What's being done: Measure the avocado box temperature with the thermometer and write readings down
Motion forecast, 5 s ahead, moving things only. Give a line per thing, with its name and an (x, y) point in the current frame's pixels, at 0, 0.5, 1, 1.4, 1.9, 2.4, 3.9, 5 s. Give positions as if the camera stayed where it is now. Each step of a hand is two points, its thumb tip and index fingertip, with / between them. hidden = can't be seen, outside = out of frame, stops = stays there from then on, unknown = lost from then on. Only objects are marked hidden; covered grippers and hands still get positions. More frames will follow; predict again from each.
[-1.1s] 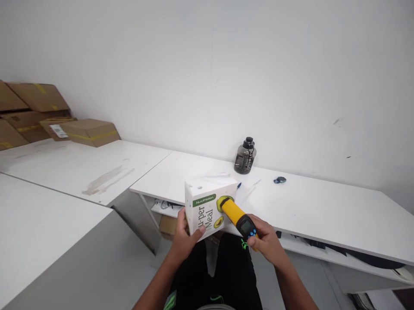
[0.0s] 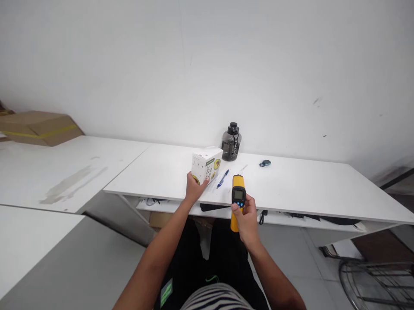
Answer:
white avocado meal box: (207, 166) (211, 166) (210, 166) (210, 166) (200, 166) (198, 163) (202, 165) (201, 165)
yellow infrared thermometer: (237, 196) (234, 197) (246, 180) (250, 177) stops
blue pen: (223, 178) (223, 178) (223, 178) (223, 178) (216, 177) (226, 166) (220, 166) (220, 166)
right hand: (232, 201)/(239, 192) (229, 202)/(236, 194) (242, 188)/(248, 180) (240, 177)/(236, 170) (231, 178)/(226, 174) (232, 170)/(235, 169) (222, 174)/(224, 181) (222, 174)/(224, 181)

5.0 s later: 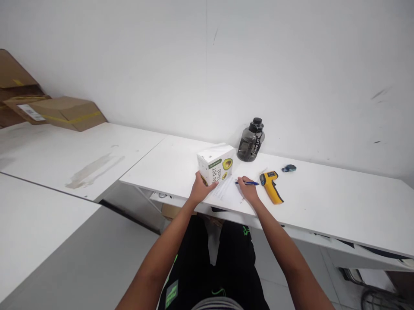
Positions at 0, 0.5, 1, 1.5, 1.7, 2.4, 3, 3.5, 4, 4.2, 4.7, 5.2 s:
white avocado meal box: (216, 164) (215, 166) (213, 171) (198, 169) (195, 167) (191, 185) (212, 203) (213, 204) (213, 196) (209, 176) (214, 180) (213, 179)
yellow infrared thermometer: (270, 184) (270, 184) (270, 184) (270, 184) (270, 184) (268, 180) (247, 232) (248, 233) (251, 226) (254, 218) (255, 222) (252, 221)
blue pen: (247, 183) (257, 184) (250, 175) (248, 174) (250, 176) (254, 195) stops
left hand: (217, 182)/(205, 173) (216, 183)/(204, 174) (222, 184)/(207, 182) (201, 178)/(191, 178) (194, 178)/(189, 179) (182, 196)/(180, 192) (198, 221)/(189, 199) (199, 225)/(190, 199) (200, 208)/(193, 195) (209, 184)/(197, 181) (214, 197)/(200, 188) (214, 198)/(199, 189)
right hand: (239, 177)/(240, 185) (243, 175)/(241, 176) (247, 177)/(246, 169) (244, 177)/(240, 170) (245, 175)/(242, 170) (262, 184)/(271, 181) (248, 261)/(245, 234) (248, 265)/(244, 248) (244, 252)/(242, 228) (239, 240)/(246, 224) (239, 240)/(247, 228) (236, 239)/(242, 225)

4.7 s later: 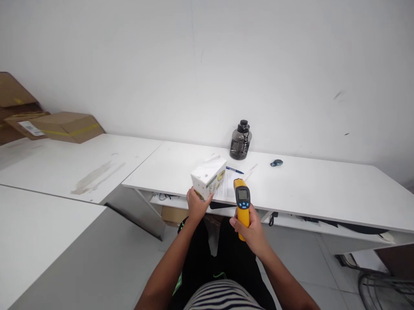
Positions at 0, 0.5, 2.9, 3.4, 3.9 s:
yellow infrared thermometer: (242, 201) (240, 202) (256, 177) stops
blue pen: (235, 170) (235, 170) (230, 162) (237, 165) (243, 173)
right hand: (230, 218)/(237, 210) (228, 217)/(233, 208) (238, 171)/(237, 173) (238, 171)/(237, 172) (235, 173)/(238, 172)

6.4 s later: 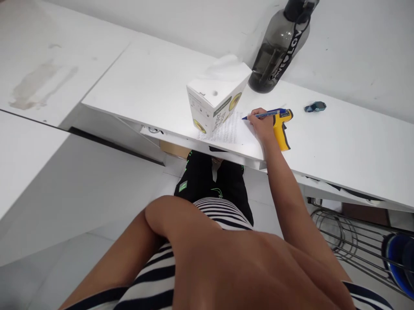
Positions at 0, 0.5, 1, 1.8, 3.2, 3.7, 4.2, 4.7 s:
white avocado meal box: (217, 97) (217, 97) (217, 97) (217, 103) (216, 102) (212, 96) (197, 125) (184, 155)
yellow infrared thermometer: (281, 125) (281, 125) (281, 125) (281, 125) (281, 125) (273, 127) (254, 161) (246, 196)
blue pen: (265, 115) (264, 114) (263, 115) (261, 116) (236, 116) stops
left hand: outside (245, 285)/(273, 231) unknown
right hand: (250, 116)/(251, 116) (249, 116)/(251, 116) (249, 118)/(250, 117) (248, 118)/(249, 119) (266, 114)/(265, 103) (265, 132)/(276, 131) (242, 181)/(245, 172) (240, 211)/(237, 199)

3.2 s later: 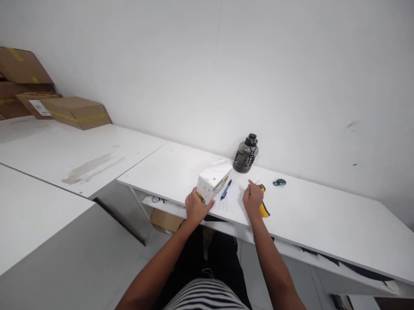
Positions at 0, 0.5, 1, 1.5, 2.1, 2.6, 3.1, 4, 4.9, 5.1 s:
white avocado meal box: (214, 181) (212, 179) (204, 199) (201, 217) (215, 230) (204, 191) (197, 176) (194, 172) stops
yellow infrared thermometer: (263, 198) (256, 197) (239, 221) (236, 248) (247, 266) (274, 258) (267, 231) (255, 189) stops
blue pen: (226, 189) (226, 189) (226, 189) (226, 189) (226, 189) (226, 189) (226, 189) (226, 189) (245, 191) (240, 189)
left hand: (212, 200)/(198, 187) (213, 189)/(200, 180) (192, 191)/(186, 185) (187, 229)/(178, 201) (201, 242)/(190, 208) (200, 190)/(187, 184) (199, 182)/(184, 175) (198, 184)/(181, 175) stops
right hand: (248, 188)/(247, 181) (251, 201)/(260, 200) (234, 240)/(235, 233) (234, 270)/(230, 253) (246, 284)/(240, 260) (255, 266)/(261, 244) (250, 237)/(253, 231) (252, 195)/(259, 191) (238, 182)/(236, 186) (234, 184)/(234, 192)

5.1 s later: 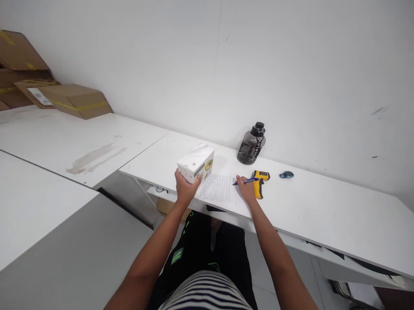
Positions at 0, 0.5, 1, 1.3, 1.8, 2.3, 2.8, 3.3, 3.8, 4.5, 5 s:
yellow infrared thermometer: (259, 182) (259, 182) (259, 182) (259, 182) (259, 182) (259, 182) (259, 182) (259, 182) (259, 182) (262, 183) (271, 210)
blue pen: (245, 181) (246, 181) (246, 181) (247, 181) (247, 180) (249, 181) (243, 181) (229, 176) (230, 172) stops
right hand: (238, 175)/(238, 183) (237, 178)/(239, 186) (238, 178)/(241, 186) (239, 178)/(240, 185) (239, 178)/(241, 185) (241, 173)/(238, 179) (239, 178)/(240, 172) (240, 181)/(237, 174) (246, 178)/(244, 173) (255, 189)/(264, 182) (273, 228)/(255, 211)

